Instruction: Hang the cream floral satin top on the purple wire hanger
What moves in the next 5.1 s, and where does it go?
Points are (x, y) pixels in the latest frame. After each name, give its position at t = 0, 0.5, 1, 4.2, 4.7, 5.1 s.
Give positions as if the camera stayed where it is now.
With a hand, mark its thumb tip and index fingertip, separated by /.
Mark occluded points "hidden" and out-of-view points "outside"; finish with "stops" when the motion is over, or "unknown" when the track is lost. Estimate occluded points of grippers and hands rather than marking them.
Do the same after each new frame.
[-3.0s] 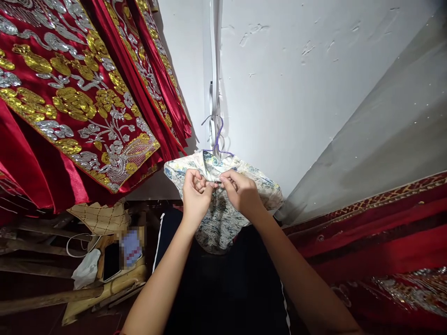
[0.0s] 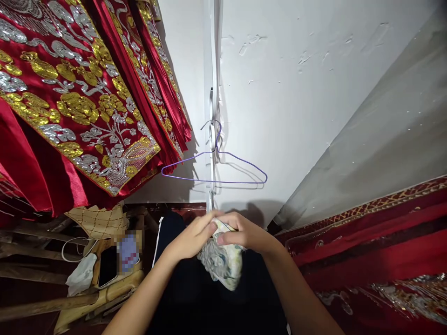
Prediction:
cream floral satin top: (222, 253) (218, 220) (208, 224) (232, 200) (232, 194) (240, 216)
purple wire hanger: (214, 165) (214, 165) (214, 165) (223, 153) (235, 140) (219, 169)
left hand: (220, 222)/(225, 228) (186, 235)/(182, 245) (169, 216)/(169, 223) (184, 169)/(184, 162) (188, 173)/(192, 168) (194, 176)/(205, 176)
right hand: (218, 241)/(219, 239) (236, 179)/(230, 168) (245, 195)/(249, 199) (292, 168)/(283, 171) (309, 162)/(300, 166) (319, 206)/(294, 206)

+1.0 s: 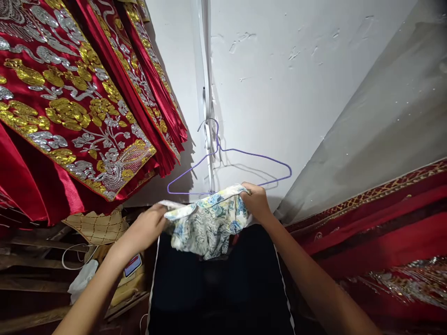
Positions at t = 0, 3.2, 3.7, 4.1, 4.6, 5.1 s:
cream floral satin top: (207, 223) (230, 198) (230, 192) (238, 214) (190, 256) (207, 214)
purple wire hanger: (223, 167) (218, 152) (230, 138) (215, 168) (178, 223) (181, 174)
left hand: (169, 217)/(169, 225) (181, 170)/(181, 163) (185, 174)/(188, 168) (191, 176)/(202, 176) (188, 239)/(195, 244) (161, 187)/(158, 177)
right hand: (243, 193)/(247, 196) (287, 164)/(280, 167) (304, 157)/(295, 161) (314, 200)/(291, 201) (230, 207)/(229, 182) (243, 175)/(239, 184)

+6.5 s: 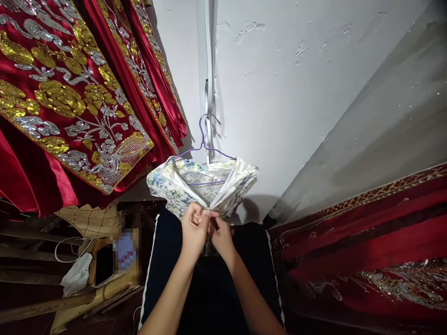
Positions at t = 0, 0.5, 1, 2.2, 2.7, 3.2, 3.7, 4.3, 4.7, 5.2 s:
cream floral satin top: (204, 191) (216, 192) (210, 199) (225, 197) (213, 201) (195, 195) (185, 223) (217, 236) (210, 221) (204, 221)
left hand: (213, 210)/(200, 216) (215, 172)/(195, 179) (215, 178)/(199, 183) (204, 192)/(203, 183) (185, 183)/(180, 193) (179, 186)/(173, 199) (166, 211)/(161, 229) (206, 222)/(210, 204) (186, 222)/(181, 230) (162, 212)/(166, 214)
right hand: (208, 220)/(205, 222) (208, 217)/(209, 223) (221, 174)/(215, 167) (290, 162)/(285, 170) (271, 203)/(270, 204) (239, 209)/(245, 217) (215, 207)/(212, 210) (204, 214)/(202, 217) (232, 182)/(226, 172) (234, 194)/(234, 197)

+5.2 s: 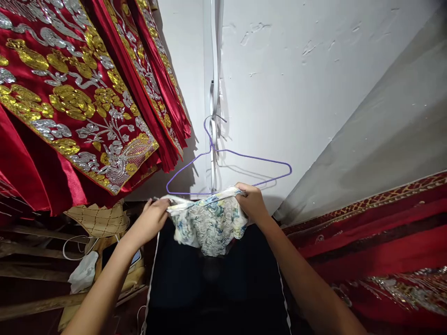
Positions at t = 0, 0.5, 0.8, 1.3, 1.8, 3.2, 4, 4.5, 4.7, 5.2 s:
cream floral satin top: (208, 221) (206, 218) (220, 210) (227, 206) (223, 203) (201, 209) (205, 194) (206, 196) (208, 196) (209, 193)
purple wire hanger: (220, 169) (223, 168) (221, 165) (214, 158) (210, 154) (220, 170) (214, 157) stops
left hand: (167, 212)/(171, 214) (172, 179)/(180, 168) (170, 179)/(181, 171) (167, 169)/(170, 164) (171, 175)/(174, 173) (170, 193)/(175, 193) (209, 206)/(203, 193) (214, 198)/(215, 191) (202, 190)/(201, 181) (195, 204)/(193, 197)
right hand: (238, 194)/(239, 198) (234, 199)/(229, 194) (265, 186)/(292, 158) (275, 178)/(278, 182) (275, 174)/(256, 173) (237, 198)/(251, 175) (237, 196)/(243, 172) (236, 195)/(240, 174) (236, 192)/(240, 173) (224, 199)/(221, 204)

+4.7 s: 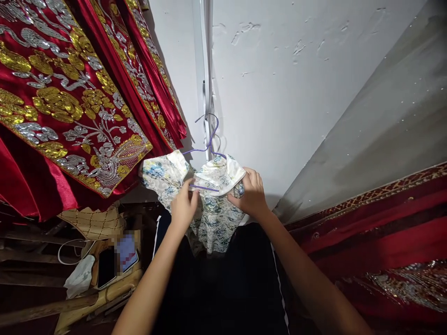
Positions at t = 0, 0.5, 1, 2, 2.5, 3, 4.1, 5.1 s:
cream floral satin top: (204, 197) (205, 194) (201, 196) (207, 197) (209, 198) (207, 194) (222, 216) (203, 226)
left hand: (198, 191)/(197, 182) (191, 205)/(188, 199) (196, 212)/(187, 210) (207, 212)/(207, 211) (203, 177)/(204, 178) (147, 187)/(152, 193) (221, 213)/(226, 212) (176, 232)/(168, 244)
right hand: (231, 192)/(235, 173) (219, 201)/(218, 205) (209, 214)/(209, 224) (215, 174)/(212, 180) (210, 181)/(214, 191) (208, 212)/(211, 222) (228, 203)/(211, 214) (228, 197)/(228, 198)

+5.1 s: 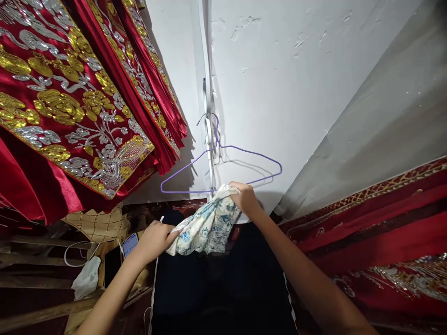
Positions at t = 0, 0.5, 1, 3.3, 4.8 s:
cream floral satin top: (208, 225) (213, 213) (212, 215) (226, 202) (237, 222)
purple wire hanger: (220, 166) (220, 166) (233, 166) (214, 155) (202, 172)
left hand: (181, 231)/(173, 243) (171, 193)/(167, 199) (178, 178)/(185, 168) (166, 177)/(166, 178) (199, 175)/(209, 175)
right hand: (232, 195)/(232, 197) (240, 196)/(247, 197) (240, 197)/(236, 193) (280, 176)/(267, 173) (260, 272)/(247, 242)

